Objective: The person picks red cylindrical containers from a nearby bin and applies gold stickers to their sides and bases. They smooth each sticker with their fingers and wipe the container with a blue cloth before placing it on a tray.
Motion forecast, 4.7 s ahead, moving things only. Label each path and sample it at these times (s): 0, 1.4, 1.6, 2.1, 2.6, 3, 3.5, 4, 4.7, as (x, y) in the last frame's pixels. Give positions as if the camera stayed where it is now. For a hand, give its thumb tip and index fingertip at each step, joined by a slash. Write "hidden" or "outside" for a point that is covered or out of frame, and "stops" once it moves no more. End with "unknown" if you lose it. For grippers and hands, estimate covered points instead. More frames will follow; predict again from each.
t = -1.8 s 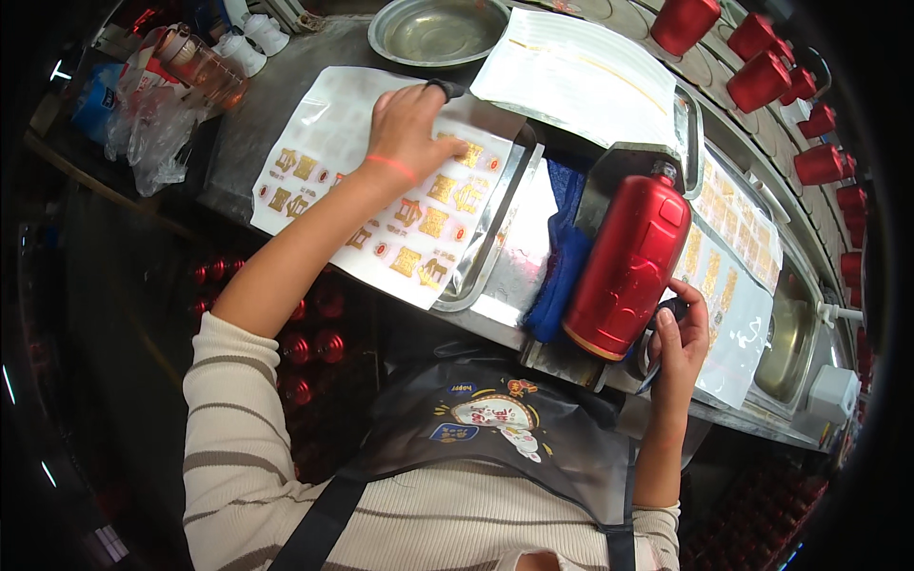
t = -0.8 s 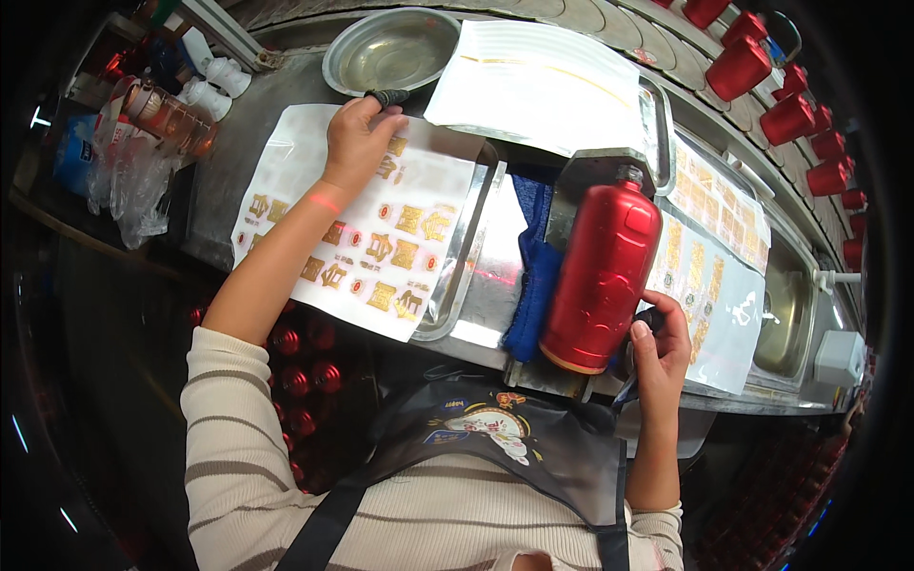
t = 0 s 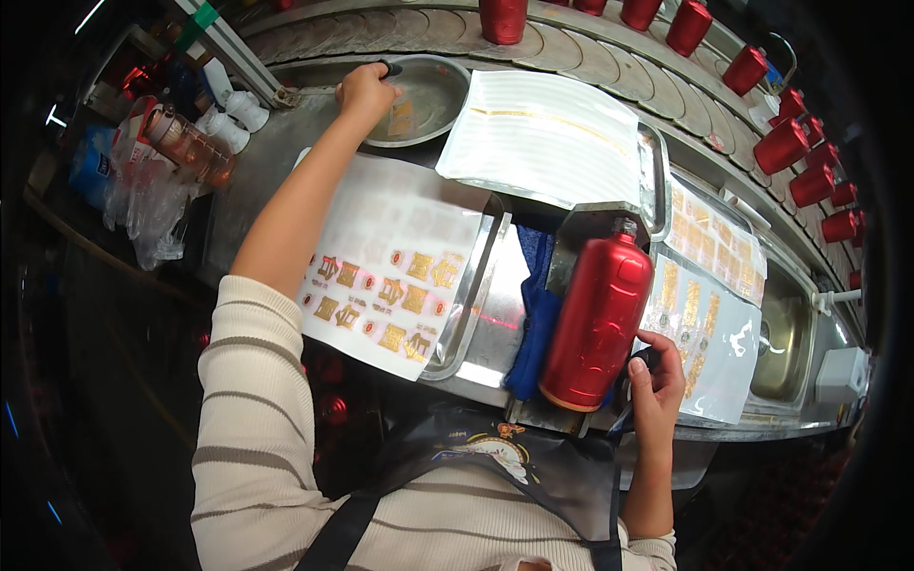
gold Chinese-character sticker: (400, 114) (599, 305) (600, 308) (606, 307) (608, 310) (606, 308) (604, 306) (601, 309) (607, 300)
dark blue scraper card: (631, 388) (615, 388) (611, 392) (625, 384) (620, 385) (621, 386) (626, 362) (623, 343) (631, 361)
left hand: (399, 94)/(390, 81) (601, 248)/(616, 223) (611, 249)/(620, 228) (596, 342)/(580, 284) (599, 340)/(583, 298) (599, 337)/(583, 294) (603, 283)/(592, 254) (616, 261)/(596, 250) (610, 281)/(591, 257)
right hand: (633, 362)/(641, 335) (608, 334)/(637, 284) (607, 337)/(638, 285) (613, 337)/(642, 272) (606, 331)/(627, 267) (608, 328)/(636, 261) (630, 285)/(648, 255) (625, 264)/(638, 244) (634, 290)/(648, 256)

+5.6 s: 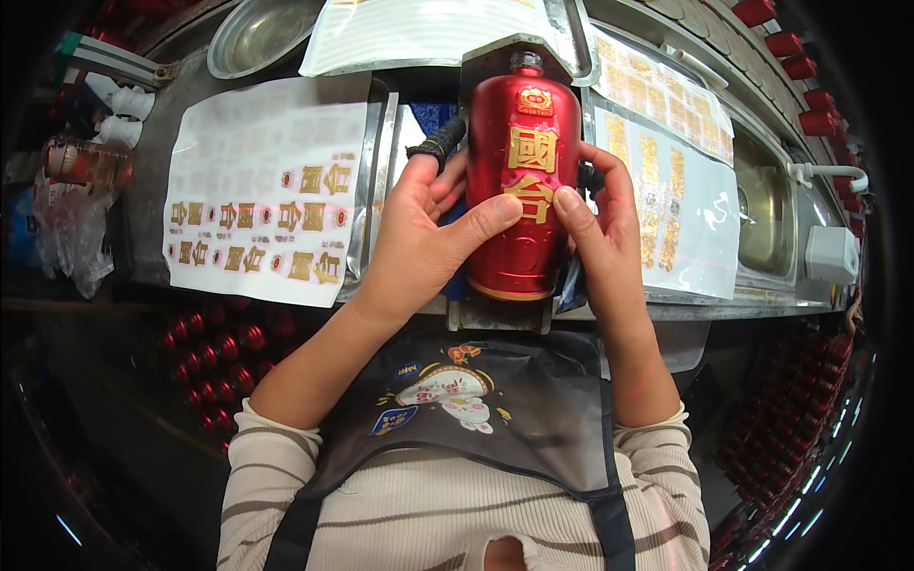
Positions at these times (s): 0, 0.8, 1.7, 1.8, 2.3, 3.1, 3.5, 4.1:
dark blue scraper card: (573, 278) (579, 277) (573, 277) (567, 273) (573, 200) (624, 115) (619, 145) (607, 151)
left hand: (519, 205)/(468, 181) (516, 192)/(464, 175) (515, 198)/(474, 172) (522, 199)/(473, 175) (540, 223)/(488, 175) (524, 157)/(504, 123) (522, 136)/(503, 112) (501, 277)/(498, 232)
right hand: (561, 187)/(570, 151) (555, 194)/(580, 147) (540, 195)/(574, 147) (543, 190)/(573, 146) (569, 192)/(587, 146) (615, 101)/(632, 85) (615, 123)/(633, 110) (591, 157)/(604, 133)

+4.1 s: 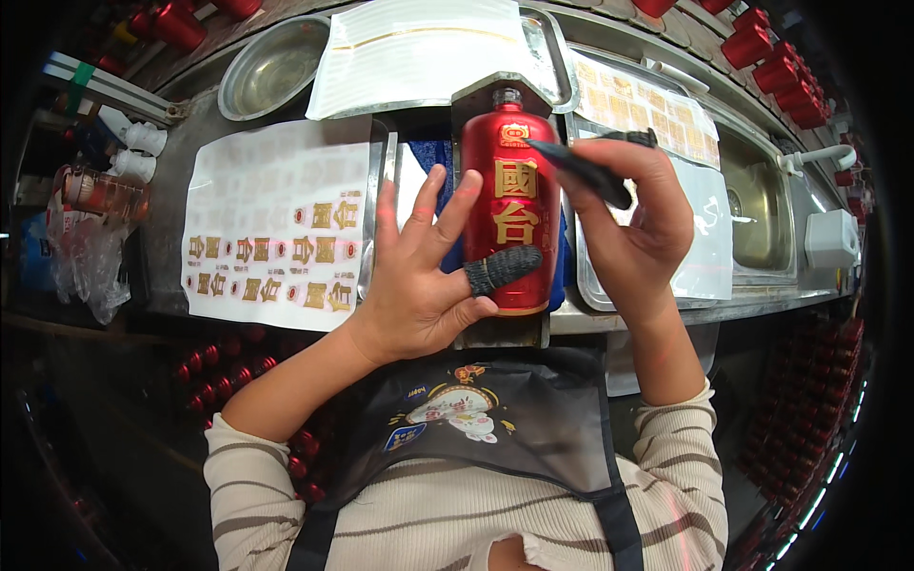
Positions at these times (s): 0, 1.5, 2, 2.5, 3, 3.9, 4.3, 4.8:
dark blue scraper card: (583, 171) (574, 244) (578, 240) (578, 238) (514, 184) (587, 245) (681, 274) (723, 269)
left hand: (497, 297)/(494, 257) (470, 255)/(451, 233) (482, 242)/(441, 232) (502, 148)/(466, 152) (486, 313)/(487, 278) (534, 209)/(490, 172) (482, 208)/(460, 172) (406, 205)/(405, 178)
right hand: (569, 179)/(577, 155) (568, 222)/(589, 203) (574, 221)/(595, 206) (571, 221)/(592, 203) (536, 233)/(523, 215) (580, 220)/(601, 207) (670, 231)/(679, 233) (713, 223)/(728, 227)

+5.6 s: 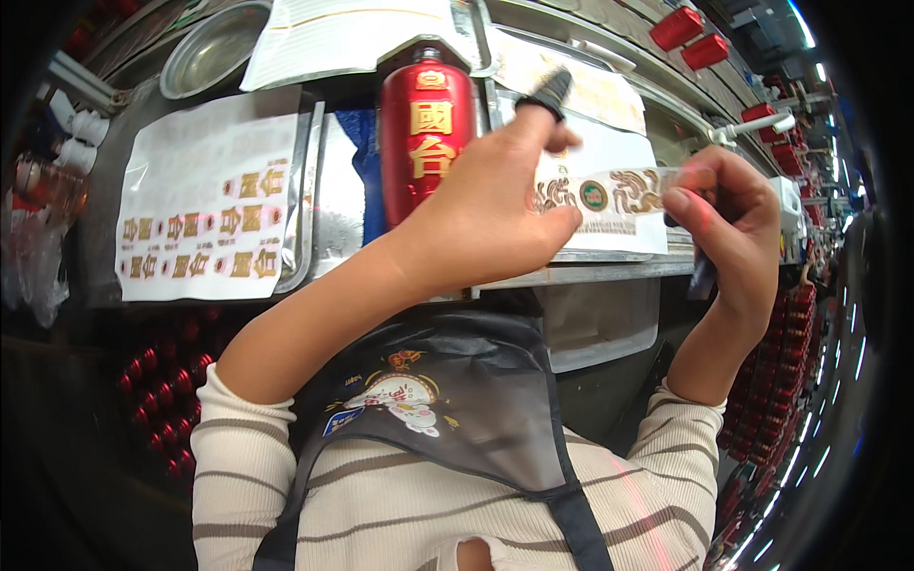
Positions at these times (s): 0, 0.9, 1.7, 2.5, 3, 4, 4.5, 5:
gold ornamental strip sticker with green emblem: (594, 196) (435, 217) (438, 218) (442, 217) (440, 219) (440, 221) (441, 217) (448, 218)
dark blue scraper card: (703, 271) (520, 279) (514, 276) (501, 273) (502, 271) (507, 268) (508, 272) (496, 273)
left hand: (562, 207)/(553, 153) (368, 209)/(357, 196) (376, 202)/(369, 192) (410, 194)/(403, 164) (411, 194)/(401, 167) (429, 211)/(403, 159) (407, 207)/(390, 159) (399, 198)/(398, 168)
right hand: (664, 195)/(674, 195) (498, 219)/(505, 219) (493, 216)/(500, 213) (465, 200)/(485, 169) (463, 201)/(485, 167) (471, 203)/(485, 168) (477, 209)/(486, 173) (459, 205)/(486, 171)

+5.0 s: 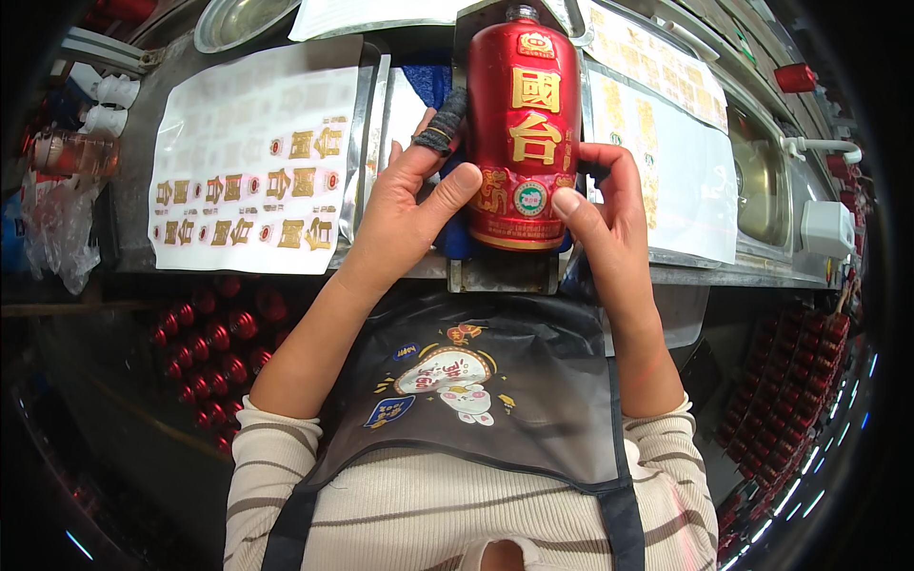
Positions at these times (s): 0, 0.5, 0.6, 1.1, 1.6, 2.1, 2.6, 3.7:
dark blue scraper card: (576, 268) (569, 266) (579, 263) (580, 267) (585, 270) (596, 261) (588, 286) (585, 219)
left hand: (479, 172)/(475, 133) (483, 165)/(472, 130) (489, 167)/(475, 127) (525, 186)/(487, 151) (510, 195)/(473, 137) (473, 192)/(466, 141) (492, 216)/(464, 140) (490, 233)/(468, 145)
right hand: (547, 189)/(575, 150) (546, 182)/(573, 151) (555, 177)/(575, 148) (561, 177)/(572, 148) (568, 190)/(570, 149) (571, 210)/(575, 151) (561, 211)/(572, 154) (597, 197)/(610, 182)

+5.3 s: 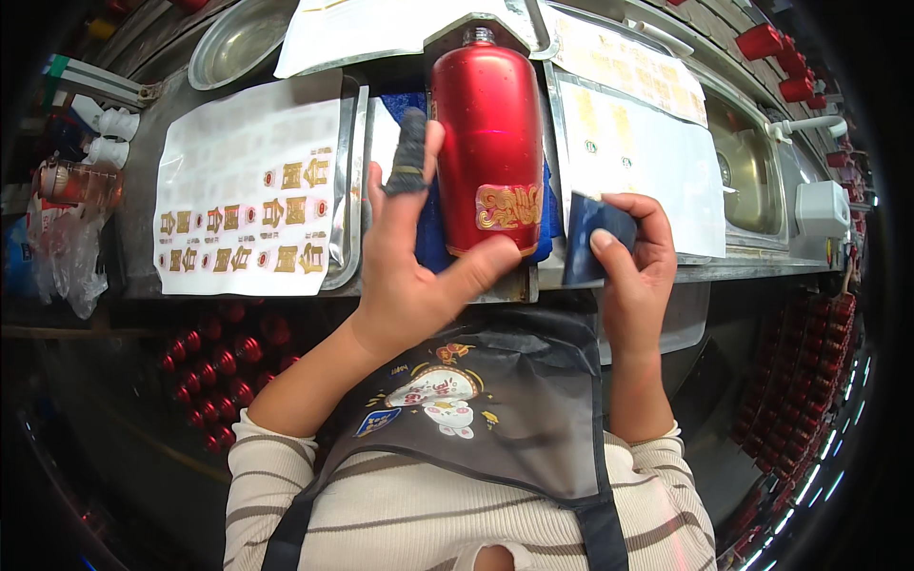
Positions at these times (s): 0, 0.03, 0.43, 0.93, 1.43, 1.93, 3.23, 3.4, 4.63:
gold ornamental strip sticker with green emblem: (508, 206) (510, 205) (515, 209) (516, 204) (515, 205) (509, 203) (502, 211) (494, 211) (489, 210)
dark blue scraper card: (596, 238) (596, 230) (576, 228) (505, 258) (475, 276) (592, 170) (589, 216) (567, 215) (575, 235)
left hand: (507, 252)/(459, 143) (504, 232)/(452, 136) (495, 201)/(452, 132) (468, 201)/(445, 142) (466, 185)/(431, 129) (496, 270)/(493, 222) (492, 252)/(466, 164) (504, 259)/(486, 170) (490, 270)/(434, 158)
right hand: (589, 244)/(596, 210) (592, 235)/(604, 202) (567, 227)/(600, 197) (507, 259)/(500, 226) (492, 308)/(461, 297) (578, 169)/(595, 153) (580, 196)/(595, 187) (576, 197)/(590, 174) (586, 196)/(577, 181)

